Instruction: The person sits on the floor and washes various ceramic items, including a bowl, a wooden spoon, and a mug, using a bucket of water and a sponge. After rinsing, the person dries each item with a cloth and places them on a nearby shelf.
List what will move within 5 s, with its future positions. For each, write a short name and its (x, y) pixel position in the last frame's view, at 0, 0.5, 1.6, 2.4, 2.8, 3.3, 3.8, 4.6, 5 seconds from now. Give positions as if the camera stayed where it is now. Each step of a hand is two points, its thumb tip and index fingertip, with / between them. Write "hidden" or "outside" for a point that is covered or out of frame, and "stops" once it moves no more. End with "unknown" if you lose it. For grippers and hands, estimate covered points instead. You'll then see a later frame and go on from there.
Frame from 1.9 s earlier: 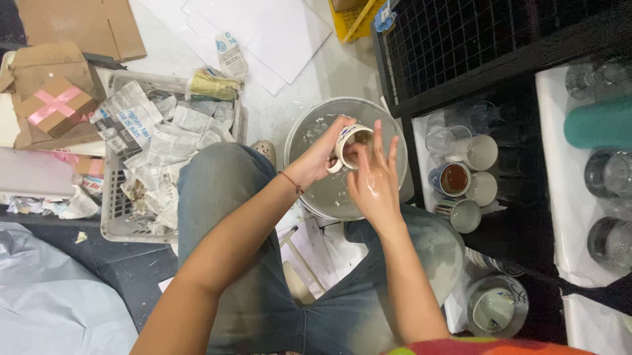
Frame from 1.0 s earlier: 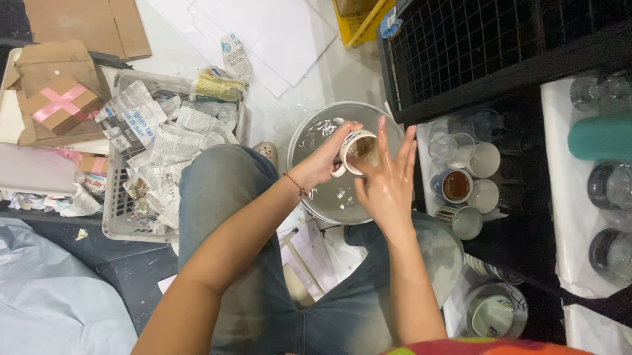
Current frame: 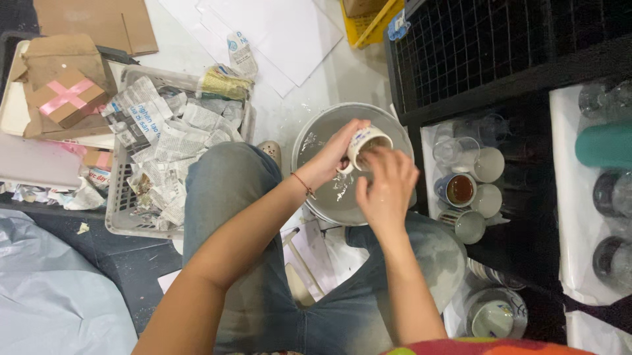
white ceramic mug with blue pattern: (368, 148) (365, 146) (369, 149) (364, 135) (356, 138) (361, 143) (363, 153) (366, 168) (363, 170)
left hand: (362, 123)/(371, 131) (363, 126)/(361, 129) (360, 125)/(366, 129) (358, 118)/(357, 119) (354, 117)/(351, 119) (354, 121)/(352, 127) (352, 137)/(356, 136) (364, 141)/(365, 158) (362, 147)/(357, 165)
right hand: (362, 179)/(368, 151) (347, 174)/(358, 146) (349, 176)/(362, 145) (350, 178)/(359, 145) (344, 175)/(352, 150) (360, 177)/(360, 148) (379, 175)/(358, 145) (376, 165)/(392, 144) (372, 160)/(379, 152)

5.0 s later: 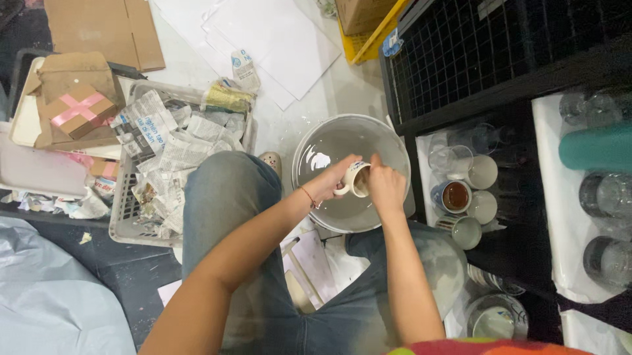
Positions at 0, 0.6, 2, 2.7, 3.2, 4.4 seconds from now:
white ceramic mug with blue pattern: (359, 178) (355, 179) (359, 181) (369, 167) (369, 163) (360, 170)
left hand: (358, 156)/(354, 174) (355, 157)/(348, 174) (362, 156)/(363, 168) (363, 142)/(370, 158) (359, 140)/(366, 142) (353, 143)/(358, 150)
right hand: (369, 169)/(375, 162) (362, 170)/(369, 160) (370, 174)/(372, 169) (384, 163)/(388, 155) (369, 171)/(374, 153) (366, 173)/(366, 162)

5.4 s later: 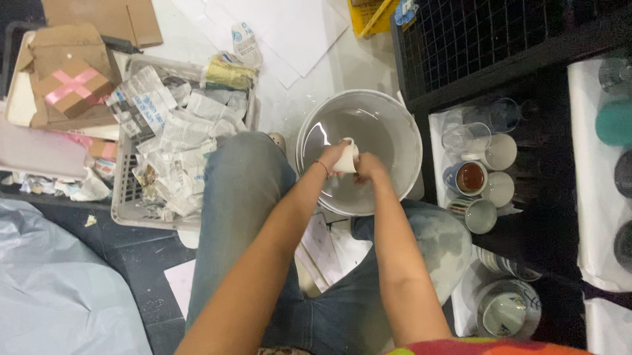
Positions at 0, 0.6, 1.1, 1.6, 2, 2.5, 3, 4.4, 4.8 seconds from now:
white ceramic mug with blue pattern: (347, 158) (352, 154) (354, 156) (367, 151) (375, 127) (379, 148) (380, 154) (382, 152) (385, 145)
left hand: (349, 139)/(349, 151) (348, 154)/(348, 150) (351, 158)/(349, 143) (358, 161)/(373, 137) (365, 134)/(391, 122) (370, 153)/(385, 131) (366, 144)/(370, 140) (381, 122)/(384, 127) (387, 125)/(383, 124)
right hand: (353, 165)/(357, 168) (351, 162)/(368, 156) (353, 160)/(367, 155) (360, 163)/(367, 158) (379, 143)/(391, 134) (390, 149)/(406, 124) (393, 154)/(406, 128) (378, 152)/(401, 136) (357, 162)/(387, 143)

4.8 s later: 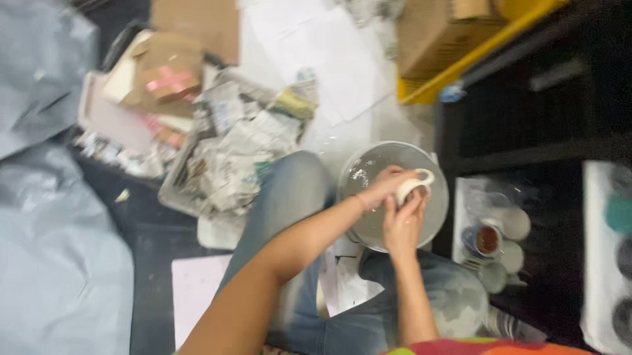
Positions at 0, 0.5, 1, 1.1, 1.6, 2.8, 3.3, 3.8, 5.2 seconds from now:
white ceramic mug with blue pattern: (412, 188) (406, 180) (388, 171) (375, 162) (280, 95) (359, 155) (294, 99) (301, 107) (401, 173)
yellow and green printed newspaper piece: (293, 103) (293, 103) (293, 103) (293, 103) hidden (400, 156) (274, 154) (289, 128) (289, 128)
small newspaper scrap with blue print: (305, 83) (305, 83) (305, 83) (305, 83) (305, 83) (305, 83) (305, 83) (305, 83) (386, 219)
left hand: (415, 175)/(409, 175) (408, 163)/(396, 166) (385, 153)/(384, 156) (367, 145)/(367, 147) (264, 75)/(267, 82) (349, 135)/(357, 140) (287, 76)/(289, 85) (293, 92)/(291, 99) (402, 152)/(398, 157)
right hand: (389, 194)/(417, 185) (392, 193)/(403, 178) (386, 184)/(386, 177) (401, 166)/(391, 167) (295, 127)/(299, 123) (412, 160)/(430, 153) (279, 141)/(275, 137) (313, 143)/(309, 135) (382, 218)/(386, 211)

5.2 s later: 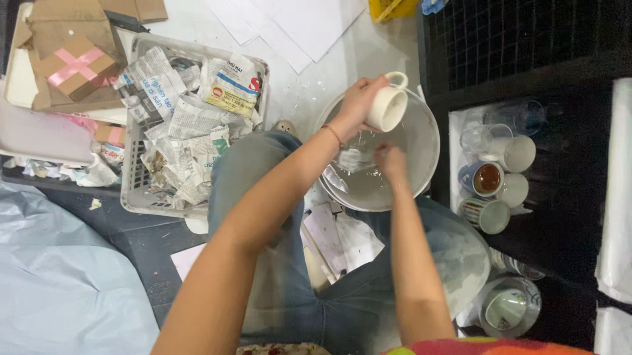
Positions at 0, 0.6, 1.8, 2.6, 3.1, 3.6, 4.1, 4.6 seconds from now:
white ceramic mug with blue pattern: (387, 106) (369, 137) (375, 145) (363, 148) (370, 142) (372, 134) (370, 141) (376, 145)
small newspaper scrap with blue print: (380, 158) (383, 148) hidden hidden (377, 157) (397, 146) hidden hidden
left hand: (383, 81)/(381, 86) (368, 118)/(368, 120) (374, 123)/(373, 123) (362, 128)/(361, 132) (366, 118)/(367, 118) (367, 112)/(377, 120) (370, 125)/(371, 129) (370, 123)/(373, 126)
right hand: (377, 155)/(381, 146) (368, 148)/(372, 140) (368, 147)/(367, 135) (366, 154)/(366, 149) (373, 147)/(370, 136) (397, 153)/(395, 140) (363, 157)/(368, 145) (372, 144)/(370, 132)

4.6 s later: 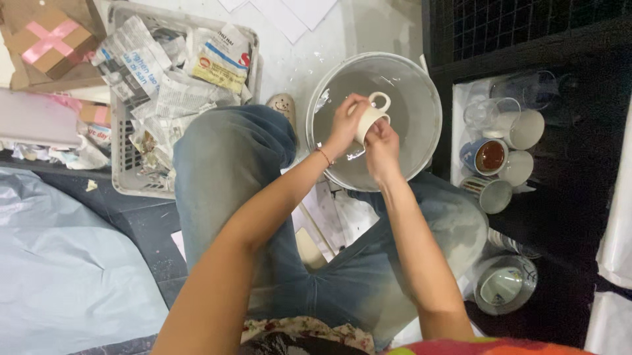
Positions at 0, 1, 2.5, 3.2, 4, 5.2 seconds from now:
white ceramic mug with blue pattern: (371, 122) (376, 126) (348, 106) (371, 94) (368, 126) (371, 123)
small newspaper scrap with blue print: hidden hidden (369, 132) (416, 125) hidden hidden
left hand: (364, 99)/(367, 102) (372, 109)/(374, 108) (357, 106)/(351, 97) (366, 72)/(367, 75) (375, 106)/(378, 118) (375, 100)/(376, 107)
right hand: (366, 122)/(365, 109) (378, 121)/(373, 115) (373, 132)/(374, 126) (432, 128)/(425, 121) (376, 145)/(374, 135) (373, 128)/(375, 128)

